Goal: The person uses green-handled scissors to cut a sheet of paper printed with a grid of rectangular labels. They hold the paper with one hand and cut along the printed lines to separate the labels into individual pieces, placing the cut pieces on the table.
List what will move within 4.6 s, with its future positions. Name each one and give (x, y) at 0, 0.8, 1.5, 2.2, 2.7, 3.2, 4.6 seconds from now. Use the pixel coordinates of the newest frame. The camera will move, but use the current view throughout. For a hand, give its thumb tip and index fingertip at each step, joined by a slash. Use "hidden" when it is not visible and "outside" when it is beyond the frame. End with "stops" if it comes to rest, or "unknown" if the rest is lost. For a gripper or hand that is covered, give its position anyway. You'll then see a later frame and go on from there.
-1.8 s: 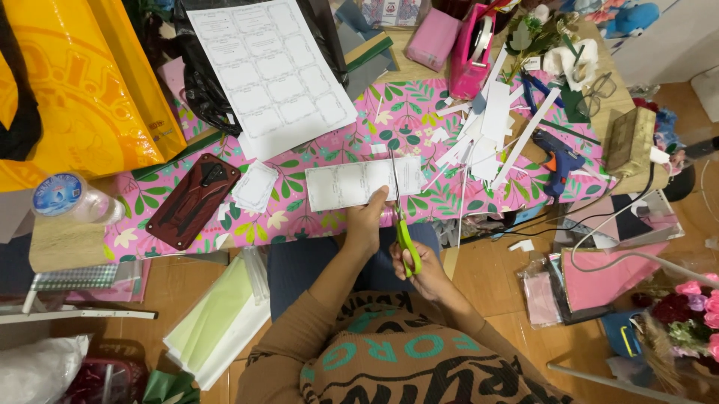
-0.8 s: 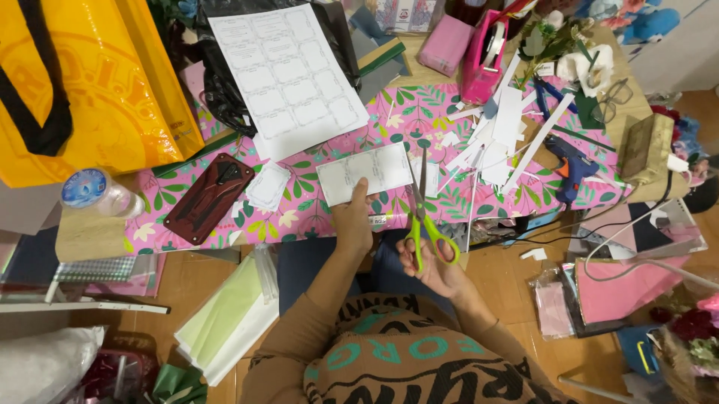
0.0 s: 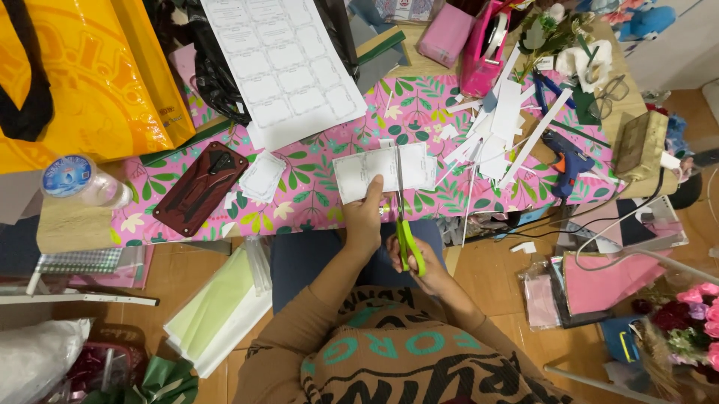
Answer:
green-handled scissors: (402, 220) (404, 219) (412, 216) (421, 209) (407, 219) stops
white printed label strip: (380, 172) (380, 171) (394, 173) (385, 162) (396, 166) (400, 167) (402, 171)
left hand: (378, 175)/(370, 168) (380, 178)/(369, 169) (395, 176)/(388, 171) (376, 169)/(375, 167) (388, 173)/(385, 168) (391, 175)/(391, 171) (396, 179)/(395, 173)
right hand: (408, 253)/(391, 252) (404, 247)/(402, 254) (410, 240)/(406, 250) (436, 233)/(409, 242) (412, 252)/(394, 251) (412, 251)/(396, 247) (407, 244)/(402, 253)

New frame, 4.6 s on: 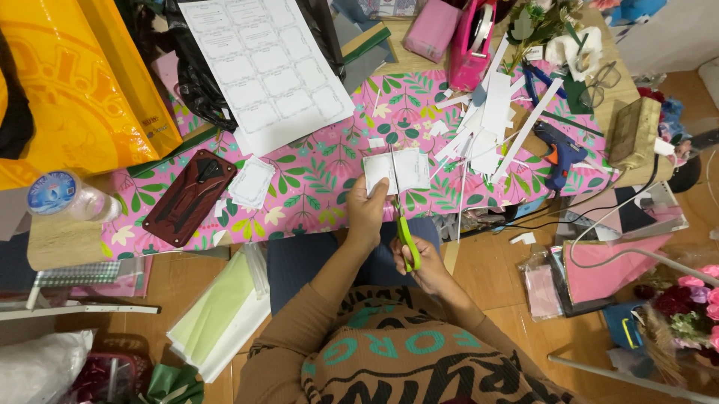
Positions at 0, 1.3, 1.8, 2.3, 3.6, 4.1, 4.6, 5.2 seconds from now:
green-handled scissors: (401, 218) (422, 206) (470, 189) (460, 150) (450, 142) stops
white printed label strip: (392, 171) (375, 169) hidden hidden hidden hidden hidden hidden
small stack of white labels: (425, 172) (425, 172) (425, 172) (416, 169) (380, 169) (372, 165) (369, 167) (364, 167)
left hand: (386, 178)/(385, 172) (376, 178)/(374, 168) (402, 189)/(378, 154) (407, 174)/(397, 146) (380, 172)/(370, 159) (369, 171)/(364, 143) (360, 168)/(357, 138) (364, 169)/(363, 140)
right hand: (400, 243)/(397, 252) (463, 222)/(443, 244) (489, 217)/(464, 228) (462, 178)/(479, 169) (384, 171)/(372, 152) (389, 181)/(388, 143) (382, 176)/(374, 146) (379, 169)/(366, 154)

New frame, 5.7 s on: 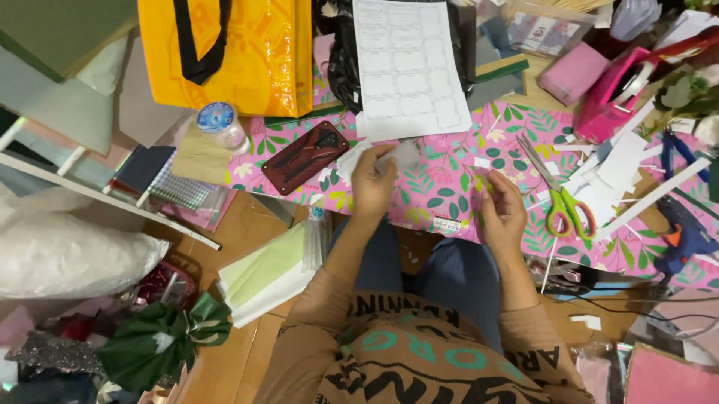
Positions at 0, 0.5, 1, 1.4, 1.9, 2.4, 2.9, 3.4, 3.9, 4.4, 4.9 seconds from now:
green-handled scissors: (557, 193) (557, 193) (557, 193) (557, 193) (557, 193) (555, 188) (556, 191) (573, 181) (564, 161) (559, 163) (547, 165)
small stack of white labels: (400, 157) (365, 156) (365, 155) (368, 153) hidden hidden hidden (361, 163) stops
full sheet of printed labels: (410, 70) (410, 70) (410, 70) (410, 70) (410, 70) (422, 65) (417, 64) (444, 68) (477, 98) (491, 107) (488, 114)
left hand: (391, 161)/(393, 146) (356, 160)/(353, 150) (372, 166)/(357, 141) (382, 157)/(362, 134) (383, 126)/(366, 99) (383, 124)/(378, 84) (373, 108)/(366, 70) (395, 128)/(394, 115) (418, 152)/(415, 142) (424, 152)/(425, 144) (422, 149)/(425, 142)
right hand: (484, 192)/(490, 175) (480, 192)/(485, 175) (479, 193)/(485, 177) (480, 193)/(484, 177) (530, 210)/(536, 195) (562, 218)/(573, 212) (561, 216)/(579, 205) (576, 205)/(580, 212) (544, 168)/(528, 179) (535, 173)/(523, 181) (515, 177)/(516, 182)

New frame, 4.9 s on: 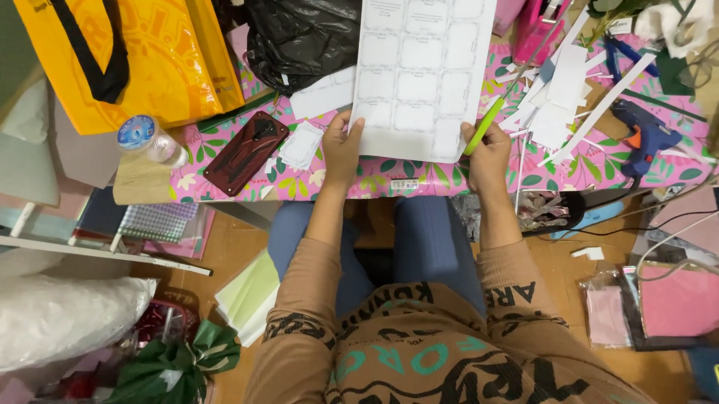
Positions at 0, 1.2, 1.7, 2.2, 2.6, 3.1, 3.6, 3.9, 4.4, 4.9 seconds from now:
green-handled scissors: (495, 107) (502, 111) (503, 114) (501, 121) (503, 122) (506, 115) (469, 214) (448, 219) (441, 204) (441, 202)
full sheet of printed labels: (420, 67) (426, 69) (431, 57) (439, 71) (432, 60) (380, 57) (372, 62) (379, 71) (378, 70) (384, 71)
left hand: (358, 118)/(360, 111) (359, 123)/(360, 118) (323, 128)/(354, 118) (427, 151)/(414, 127) (401, 144)/(401, 132) (405, 151)/(402, 135) (402, 152)/(403, 134) (403, 155)/(405, 137) (405, 158)/(403, 139) (406, 161)/(401, 141)
right hand: (463, 125)/(466, 130) (471, 133)/(472, 135) (468, 136)/(471, 137) (465, 139)/(470, 134) (465, 146)/(467, 143) (467, 138)/(468, 132) (460, 245)/(451, 235) (447, 253)/(432, 241) (440, 235)/(424, 229) (437, 231)/(426, 228)

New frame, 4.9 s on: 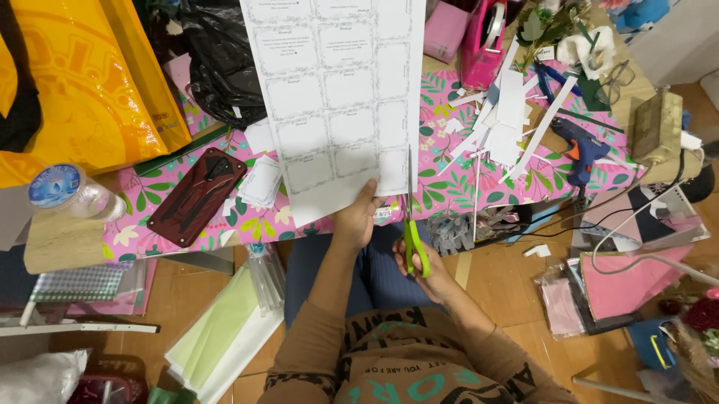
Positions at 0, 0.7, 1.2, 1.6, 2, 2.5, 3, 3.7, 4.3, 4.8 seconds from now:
green-handled scissors: (411, 221) (413, 221) (411, 221) (415, 214) (416, 218) (415, 215) (417, 212) (421, 207) (428, 201) (425, 201)
full sheet of printed labels: (340, 95) (338, 92) (337, 89) (345, 100) (343, 108) (348, 125) (350, 131) (353, 144) (362, 155) (357, 159)
left hand: (371, 183)/(363, 163) (372, 180)/(366, 162) (372, 181)/(369, 164) (376, 189)/(374, 172) (376, 195)/(373, 176) (378, 207)/(375, 186) (381, 215)/(376, 194) (386, 223)/(385, 205) (396, 229)/(396, 220) (394, 230)/(398, 227)
right hand: (411, 251)/(398, 248) (410, 251)/(403, 253) (408, 249)/(404, 255) (415, 243)/(408, 249) (412, 246)/(408, 253) (414, 242)/(406, 249) (416, 238)/(408, 245) (419, 233)/(411, 240) (423, 224)/(417, 235) (417, 225)/(415, 237)

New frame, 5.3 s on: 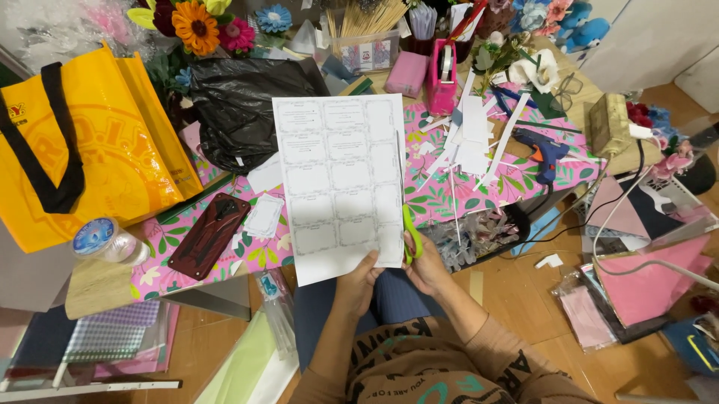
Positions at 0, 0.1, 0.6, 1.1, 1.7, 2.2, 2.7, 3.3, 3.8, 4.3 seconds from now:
green-handled scissors: (406, 206) (404, 205) (400, 188) (405, 167) (408, 149) (413, 138) (416, 132) (419, 127) (417, 126) (425, 120)
full sheet of printed labels: (340, 186) (338, 186) (335, 180) (342, 169) (348, 163) (354, 159) (359, 157) (361, 154) (361, 152) (351, 142)
left hand: (379, 246)/(378, 241) (377, 246)/(378, 240) (372, 241)/(371, 231) (374, 231)/(370, 218) (373, 225)/(365, 209) (376, 220)/(367, 205) (381, 218)/(369, 202) (382, 214)/(372, 199) (380, 214)/(370, 199) (374, 199)/(369, 196)
right hand: (402, 229)/(400, 239) (400, 228)/(399, 239) (397, 207)/(392, 220) (402, 182)/(396, 193) (407, 173)/(394, 171) (411, 160)/(397, 158) (413, 151)/(400, 152) (414, 146)/(404, 148) (412, 146)/(401, 146) (427, 127)/(412, 142)

